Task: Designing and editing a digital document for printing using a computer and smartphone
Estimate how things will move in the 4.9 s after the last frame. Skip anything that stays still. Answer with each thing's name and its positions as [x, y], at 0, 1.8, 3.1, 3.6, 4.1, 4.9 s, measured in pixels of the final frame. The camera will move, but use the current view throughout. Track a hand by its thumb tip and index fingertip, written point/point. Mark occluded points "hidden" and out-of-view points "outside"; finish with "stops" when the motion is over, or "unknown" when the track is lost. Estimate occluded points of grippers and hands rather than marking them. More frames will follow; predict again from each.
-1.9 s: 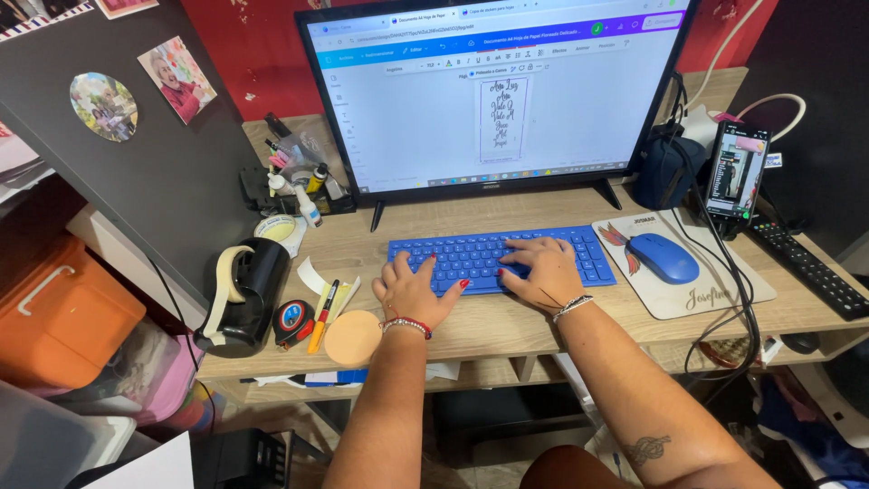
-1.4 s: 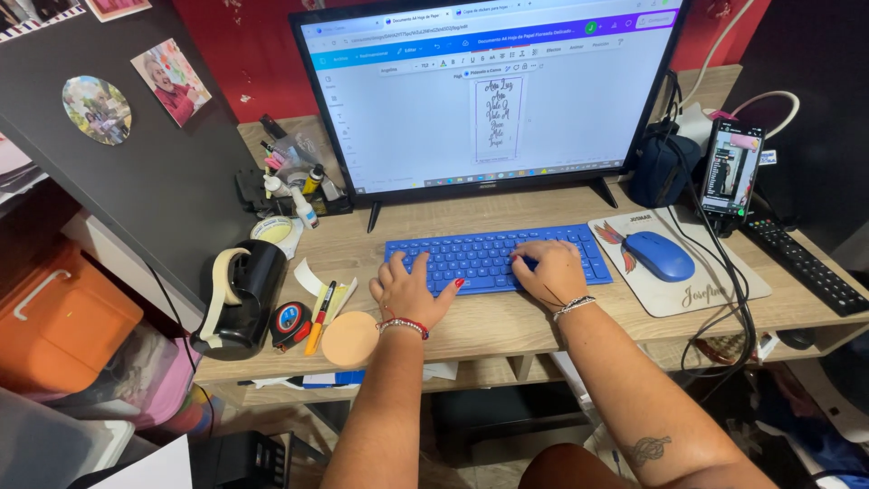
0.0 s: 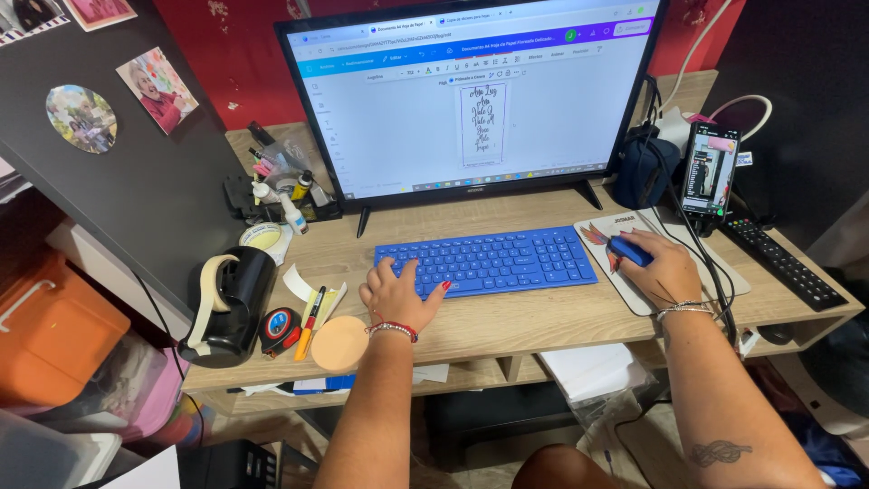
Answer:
black smartphone showing a camera view: hidden hidden hidden hidden [821, 325] [542, 393]
left hand: [442, 288]/[414, 265] [434, 288]/[412, 270] [412, 287]/[401, 274] [413, 286]/[400, 271] [417, 291]/[403, 275] [606, 461]/[592, 427]

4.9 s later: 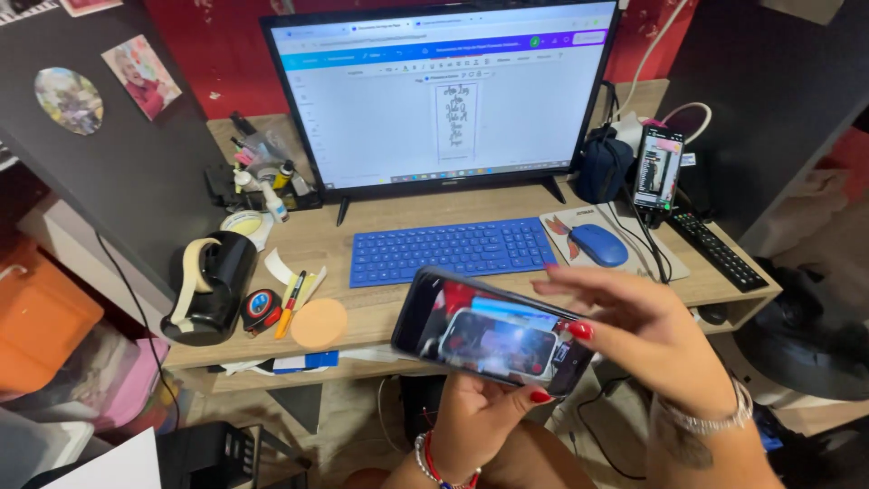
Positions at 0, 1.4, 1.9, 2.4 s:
black smartphone showing a camera view: [494, 334] [511, 353] [498, 344] [504, 351]
left hand: [545, 390]/[536, 365] [524, 414]/[547, 381] [484, 398]/[487, 330] [491, 408]/[505, 342]
right hand: [571, 328]/[548, 272] [597, 364]/[582, 316] [577, 412]/[564, 322] [587, 407]/[575, 327]

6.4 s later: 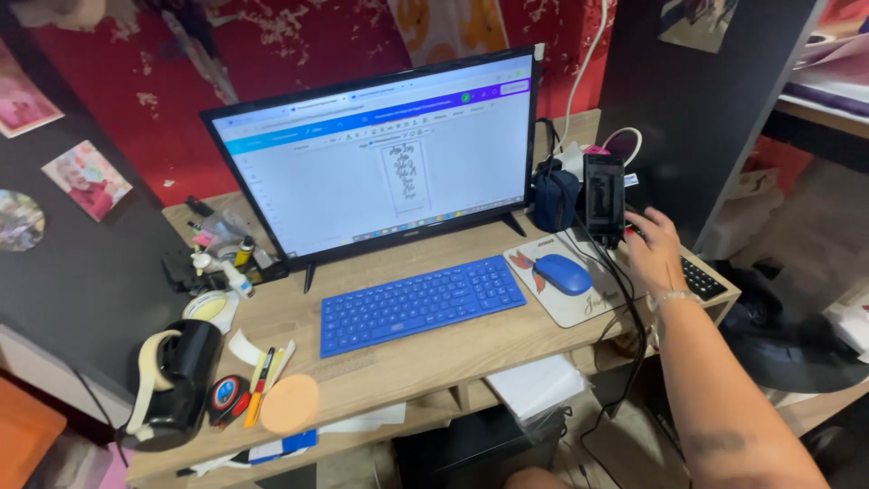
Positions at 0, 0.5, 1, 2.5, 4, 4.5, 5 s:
right hand: [630, 228]/[628, 211] [611, 211]/[606, 190] [542, 248]/[534, 235] [474, 279]/[473, 276] [474, 284]/[471, 284] [432, 297]/[427, 294] [430, 302]/[428, 301]

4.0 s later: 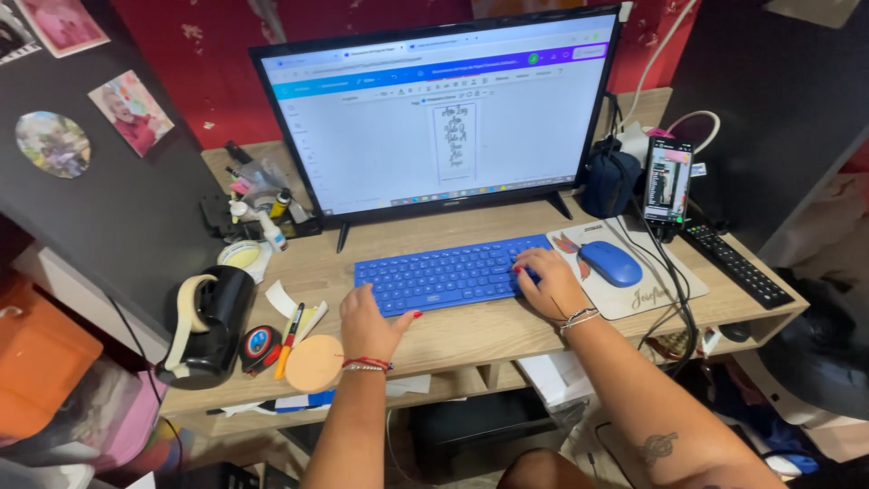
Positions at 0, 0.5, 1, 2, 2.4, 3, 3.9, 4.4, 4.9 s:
right hand: [519, 267]/[515, 267] [473, 275]/[468, 271] [471, 280]/[469, 279] [470, 280]/[469, 278] [471, 279]/[470, 279] [471, 279]/[470, 278] [471, 279]/[470, 277] [453, 299]/[449, 274] [449, 288]/[456, 266]

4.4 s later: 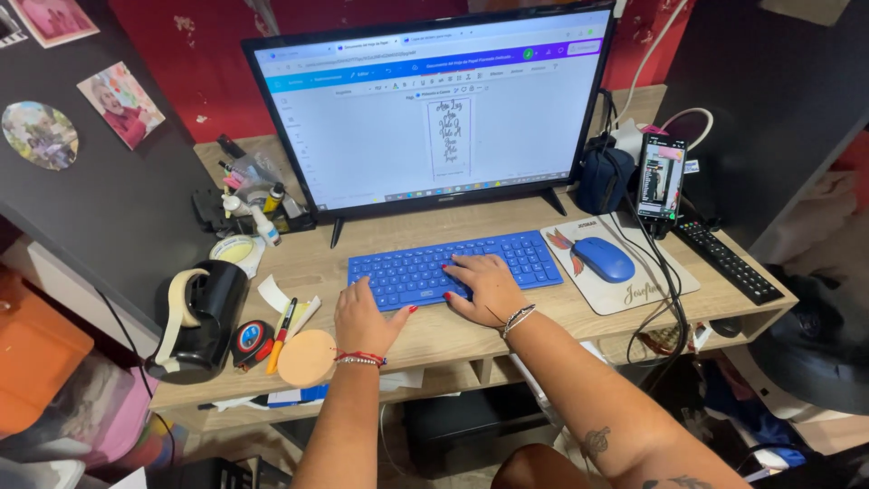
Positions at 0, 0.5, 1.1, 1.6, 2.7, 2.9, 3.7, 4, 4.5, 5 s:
left hand: [408, 310]/[366, 279] [409, 310]/[370, 281] [409, 308]/[377, 279] [409, 308]/[376, 281] [407, 307]/[382, 280] [406, 308]/[393, 285] [406, 310]/[383, 278] [406, 309]/[384, 279] [401, 310]/[408, 297] [407, 306]/[376, 275]
right hand: [447, 294]/[443, 269] [444, 284]/[451, 261] [457, 273]/[464, 260] [455, 278]/[468, 257] [450, 276]/[459, 257] [449, 282]/[457, 263] [444, 282]/[454, 257] [446, 282]/[456, 258] [471, 270]/[467, 256] [493, 268]/[482, 255]

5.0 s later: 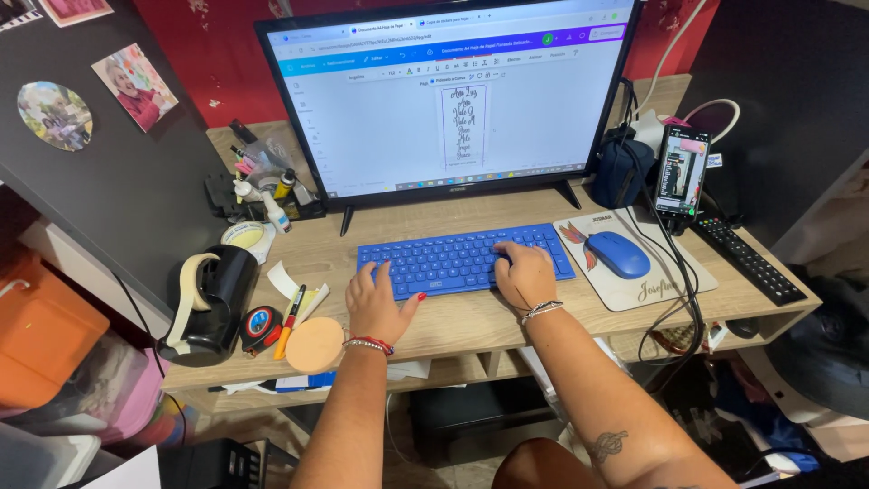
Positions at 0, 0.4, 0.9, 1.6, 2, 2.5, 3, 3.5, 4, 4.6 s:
left hand: [417, 297]/[386, 264] [416, 297]/[382, 266] [417, 296]/[384, 267] [417, 296]/[383, 268] [417, 296]/[383, 268] [418, 295]/[383, 268] [418, 295]/[385, 269] [419, 300]/[415, 287] [535, 414]/[468, 322] [327, 404]/[372, 313]
right hand: [504, 261]/[494, 247] [530, 258]/[524, 233] [520, 258]/[505, 257] [521, 257]/[511, 251] [517, 257]/[510, 250] [514, 258]/[510, 250] [512, 257]/[509, 251] [499, 285]/[497, 247] [522, 374]/[541, 289] [761, 325]/[661, 299]

